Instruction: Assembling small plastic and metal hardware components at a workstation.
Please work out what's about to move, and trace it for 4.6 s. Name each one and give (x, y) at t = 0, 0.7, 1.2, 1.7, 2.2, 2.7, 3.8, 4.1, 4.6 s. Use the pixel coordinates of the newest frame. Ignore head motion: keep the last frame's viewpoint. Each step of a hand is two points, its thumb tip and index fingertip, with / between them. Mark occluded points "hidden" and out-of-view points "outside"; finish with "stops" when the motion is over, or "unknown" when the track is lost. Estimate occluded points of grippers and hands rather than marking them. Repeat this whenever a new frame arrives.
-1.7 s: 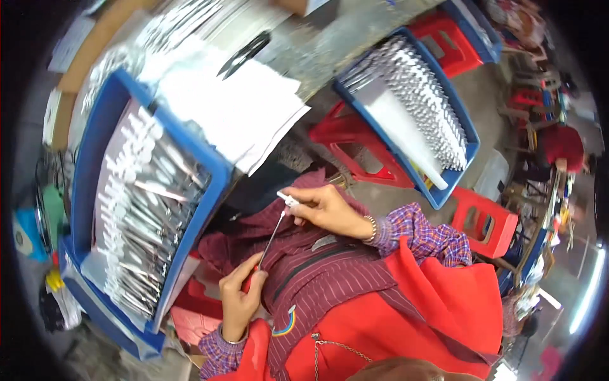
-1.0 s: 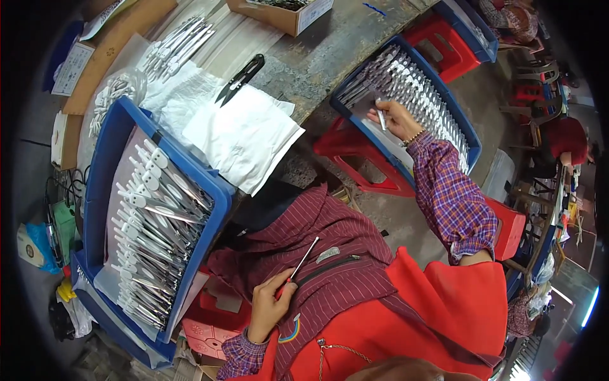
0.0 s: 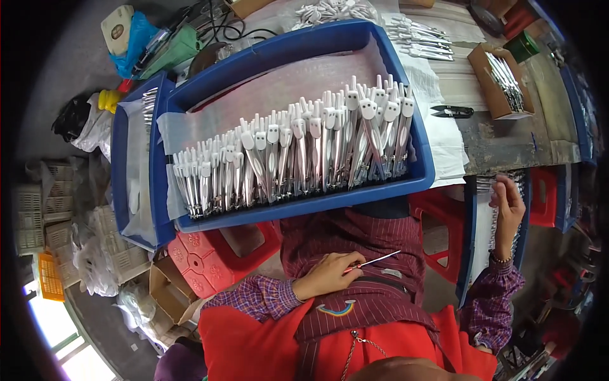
red-handled screwdriver: (366, 264) (351, 265) (333, 237) (353, 248) (356, 245) stops
silver drawing compass with white head: (373, 133) (373, 126) (410, 196) (391, 232) (393, 232) (391, 232) stops
left hand: (361, 273)/(361, 262) (346, 275)/(349, 263) (324, 247)/(326, 236) (345, 260)/(349, 244) (350, 254)/(353, 242) (348, 244)/(355, 241) stops
right hand: (500, 184)/(498, 177) (363, 107)/(381, 99) (412, 188)/(403, 192) (390, 226)/(382, 223) (390, 226)/(385, 222) (387, 225)/(386, 215) stops

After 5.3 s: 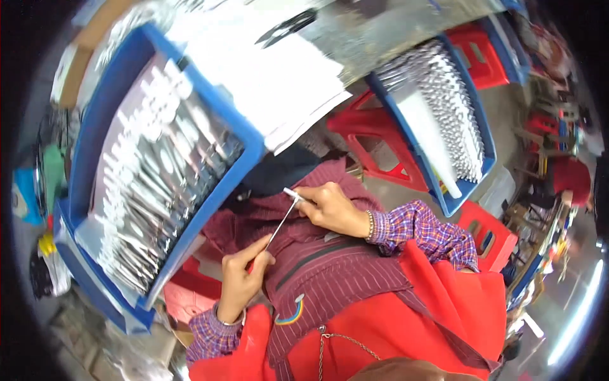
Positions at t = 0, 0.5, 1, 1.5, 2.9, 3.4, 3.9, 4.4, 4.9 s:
red-handled screwdriver: (270, 241) (301, 244) (303, 242) (303, 239) (295, 237) (288, 239) (285, 240) (282, 239) (278, 238)
silver drawing compass with white head: (302, 201) (418, 114) (403, 93) hidden hidden hidden hidden hidden hidden
silver drawing compass with white head: hidden hidden hidden hidden (291, 83) (325, 188) (320, 192) (314, 194) (313, 192)
left hand: (265, 252)/(269, 236) (295, 257)/(296, 242) (298, 257)/(299, 241) (304, 251)/(304, 235) (295, 253)/(288, 238) (291, 257)/(284, 237) (285, 256)/(281, 238) (278, 250)/(286, 239) (275, 248)/(277, 231)
right hand: (300, 202)/(294, 193) (416, 106)/(409, 101) (409, 86)/(407, 85) (412, 95)/(410, 94) (291, 56)/(259, 27) (319, 193)/(313, 187) (315, 196)/(310, 189) (311, 200)/(312, 194) (310, 197)/(310, 189)

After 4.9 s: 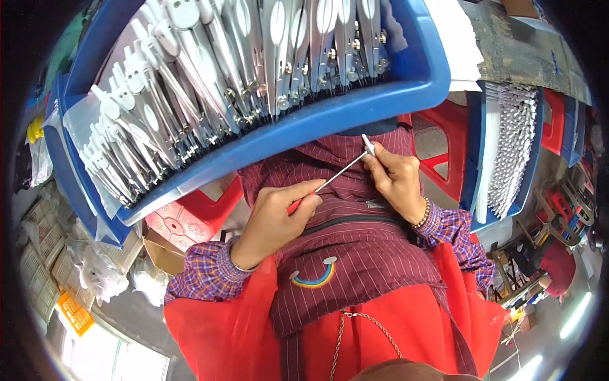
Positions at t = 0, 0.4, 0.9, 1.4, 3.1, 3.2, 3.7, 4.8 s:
red-handled screwdriver: (322, 188) (322, 190) (323, 190) (324, 190) (329, 190) (331, 191) (333, 194) (344, 192)
silver drawing compass with white head: (372, 153) (373, 152) (372, 153) (372, 154) (490, 141) (490, 140) (477, 109) hidden
left hand: (313, 198)/(323, 179) (315, 204)/(323, 183) (314, 204)/(323, 185) (312, 206)/(322, 191) (315, 202)/(325, 187) (317, 204)/(327, 189) (322, 206)/(331, 188) (340, 210)/(337, 191)
right hand: (367, 158)/(370, 149) (370, 157)/(368, 146) (368, 158)/(368, 146) (370, 159)/(369, 146) (492, 134)/(485, 122) (497, 133)/(490, 123) (487, 103)/(483, 104) unknown

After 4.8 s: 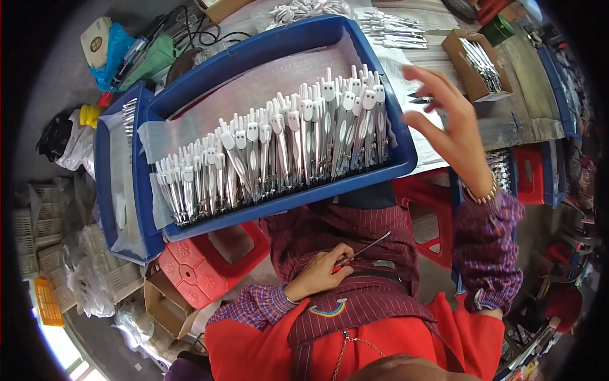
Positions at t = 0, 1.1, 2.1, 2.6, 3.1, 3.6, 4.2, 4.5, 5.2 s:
red-handled screwdriver: (356, 256) (339, 242) (347, 244) (344, 240) (347, 243) (344, 244) (346, 243) (352, 235) (352, 237)
silver drawing compass with white head: hidden (419, 201) (388, 216) (386, 215) (384, 216) (381, 218) (381, 214) stops
left hand: (352, 271)/(350, 256) (332, 257)/(336, 239) (343, 256)/(345, 241) (341, 252)/(342, 238) (341, 252)/(342, 241) (338, 248)/(344, 245) (345, 249)/(348, 240) (346, 247)/(349, 233) (346, 247)/(351, 232)
right hand: (409, 114)/(409, 74) (415, 182)/(404, 184) (384, 217)/(378, 211) (383, 216)/(377, 209) (381, 219)/(379, 209) (378, 221)/(378, 215) (378, 220)/(380, 213) (378, 216)/(379, 209) (381, 216)/(379, 207)

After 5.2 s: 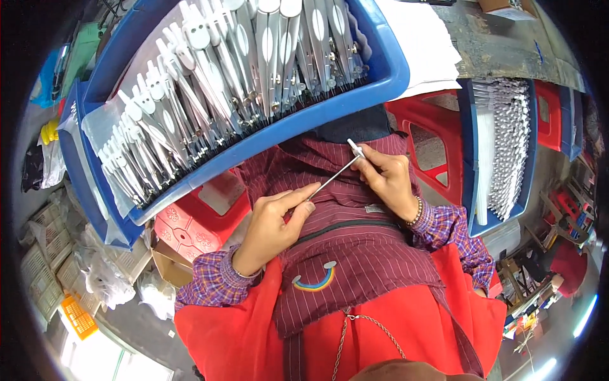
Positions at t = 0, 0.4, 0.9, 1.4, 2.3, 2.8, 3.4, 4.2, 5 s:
red-handled screwdriver: (316, 192) (314, 195) (312, 198) (313, 200) (316, 194) (305, 185) (327, 190) (326, 191) (337, 193)
silver drawing compass with white head: (362, 156) (360, 158) (357, 161) (356, 161) (354, 157) (353, 154) (477, 139) (471, 112) hidden
left hand: (309, 206)/(315, 187) (306, 206)/(314, 192) (303, 210)/(311, 192) (304, 210)/(314, 193) (309, 209)/(313, 192) (297, 202)/(304, 181) (315, 207)/(323, 187) (316, 207)/(324, 188) (334, 208)/(339, 188)
right hand: (357, 161)/(356, 150) (356, 163)/(357, 150) (356, 164)/(354, 150) (355, 165)/(353, 149) (352, 163)/(351, 152) (352, 157)/(344, 155) (481, 132)/(473, 130) (478, 107)/(476, 108) (506, 122)/(496, 113)

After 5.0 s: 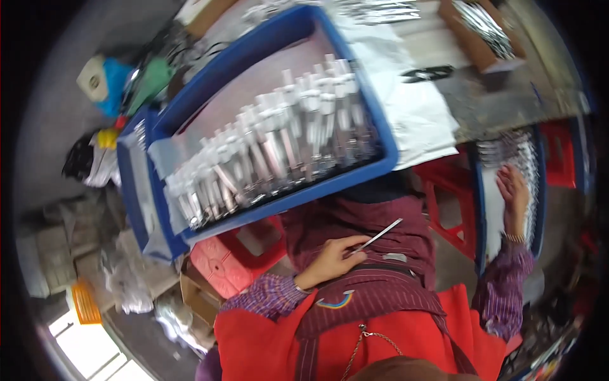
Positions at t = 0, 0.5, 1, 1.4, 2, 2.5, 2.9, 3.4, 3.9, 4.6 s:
red-handled screwdriver: (367, 244) (370, 243) (378, 240) (377, 240) (374, 240) (372, 238) (355, 237) (350, 244) (345, 244) (338, 248)
silver drawing compass with white head: hidden hidden hidden hidden (365, 108) (369, 111) (418, 197) (393, 216) (390, 216) (380, 225)
left hand: (364, 257)/(369, 240) (367, 254)/(373, 239) (377, 249)/(381, 237) (374, 251)/(377, 238) (371, 251)/(375, 237) (370, 250)/(373, 235) (353, 250)/(355, 232) (345, 259)/(349, 242) (341, 258)/(344, 242) (335, 256)/(341, 240)
right hand: (515, 172)/(508, 165) outside (337, 373)/(297, 310) (368, 72)/(353, 43) (357, 77)/(353, 60) (375, 95)/(368, 87) (409, 193)/(403, 193) (387, 217)/(383, 211) (386, 216)/(382, 210) (382, 222)/(382, 213)

